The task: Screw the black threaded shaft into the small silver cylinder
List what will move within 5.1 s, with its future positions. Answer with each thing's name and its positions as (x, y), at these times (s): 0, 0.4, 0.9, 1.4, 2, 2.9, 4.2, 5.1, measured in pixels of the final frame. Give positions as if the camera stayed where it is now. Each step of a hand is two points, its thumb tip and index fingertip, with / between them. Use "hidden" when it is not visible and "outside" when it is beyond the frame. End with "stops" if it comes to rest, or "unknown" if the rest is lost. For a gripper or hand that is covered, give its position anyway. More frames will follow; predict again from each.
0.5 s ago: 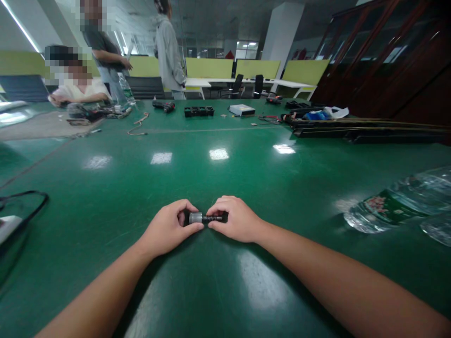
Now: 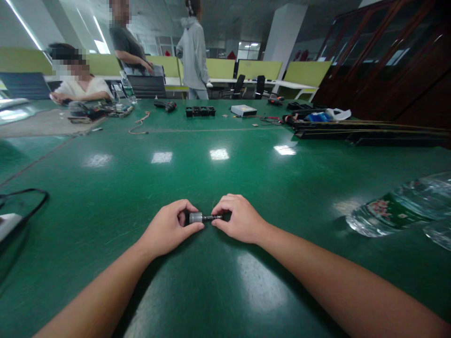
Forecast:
right hand: (214, 222)/(214, 219) (221, 215)/(220, 213) (217, 218)/(211, 212) (214, 222)/(209, 218) (210, 224)/(206, 219) (212, 225)/(211, 220) (221, 216)/(219, 214) (215, 223)/(204, 211)

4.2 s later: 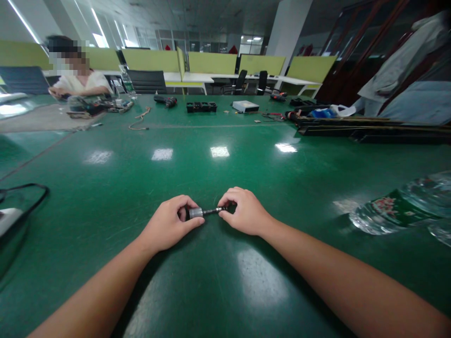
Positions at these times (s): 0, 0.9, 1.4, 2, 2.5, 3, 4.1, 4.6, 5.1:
right hand: (222, 212)/(220, 210) (216, 219)/(205, 207) (212, 222)/(207, 216) (213, 222)/(209, 218) (215, 223)/(214, 219) (218, 219)/(217, 216) (216, 218)/(209, 211) stops

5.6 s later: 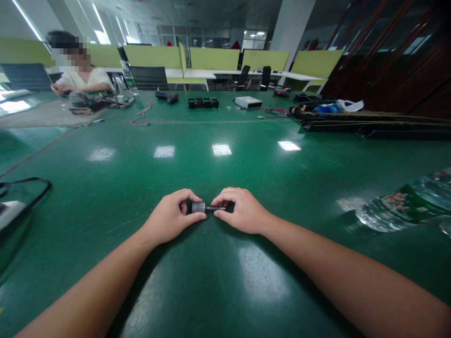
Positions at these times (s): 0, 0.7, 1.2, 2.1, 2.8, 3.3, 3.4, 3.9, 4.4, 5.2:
right hand: (216, 213)/(211, 210) (223, 209)/(220, 206) (223, 208)/(220, 206) (216, 213)/(210, 209) (213, 216)/(208, 210) (214, 216)/(210, 212) (214, 216)/(211, 212) (218, 215)/(214, 212) (230, 201)/(225, 199) (217, 215)/(210, 208)

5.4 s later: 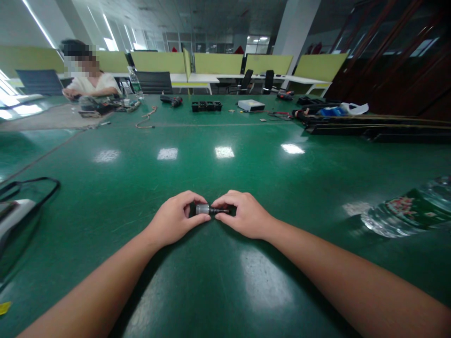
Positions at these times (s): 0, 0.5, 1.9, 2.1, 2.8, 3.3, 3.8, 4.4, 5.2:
left hand: (209, 216)/(207, 206) (209, 216)/(207, 207) (209, 214)/(206, 206) (207, 213)/(205, 204) (205, 208)/(202, 200) (206, 214)/(205, 204) (207, 219)/(206, 206) stops
right hand: (218, 216)/(212, 211) (217, 217)/(211, 211) (221, 214)/(221, 212) (223, 212)/(222, 210) (228, 206)/(227, 205) (221, 212)/(212, 204) (218, 215)/(213, 209) (217, 217)/(212, 211) (222, 214)/(217, 212)

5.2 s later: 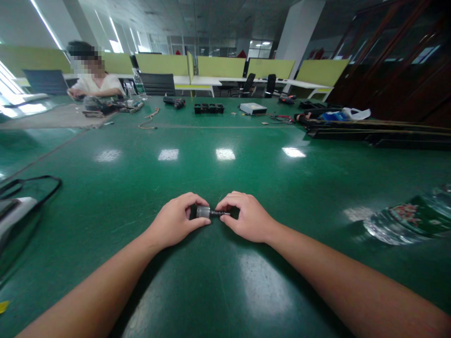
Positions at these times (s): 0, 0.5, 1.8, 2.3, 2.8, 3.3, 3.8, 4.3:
right hand: (223, 217)/(218, 215) (220, 218)/(220, 215) (228, 213)/(227, 211) (229, 209)/(229, 207) (224, 217)/(213, 206) (221, 217)/(215, 211) (217, 220)/(213, 215) (219, 220)/(214, 216)

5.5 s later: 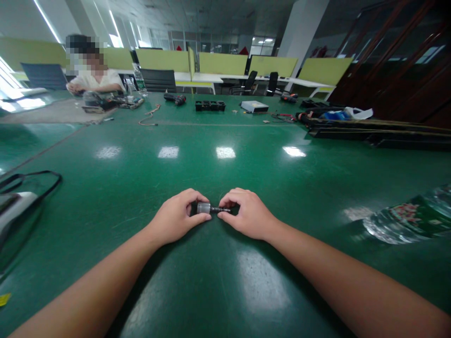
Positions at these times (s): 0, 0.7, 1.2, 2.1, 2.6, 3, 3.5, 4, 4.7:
left hand: (209, 216)/(207, 206) (207, 210)/(204, 201) (211, 215)/(210, 206) (212, 212)/(209, 208) (212, 212)/(209, 208) (212, 212)/(208, 207) (210, 209)/(207, 206) (209, 207)/(205, 203) (209, 220)/(207, 205)
right hand: (221, 214)/(221, 211) (227, 206)/(226, 204) (221, 215)/(216, 210) (218, 215)/(214, 212) (222, 216)/(217, 212) (221, 215)/(219, 212) (224, 211)/(222, 210) (233, 205)/(229, 204) (221, 215)/(215, 210)

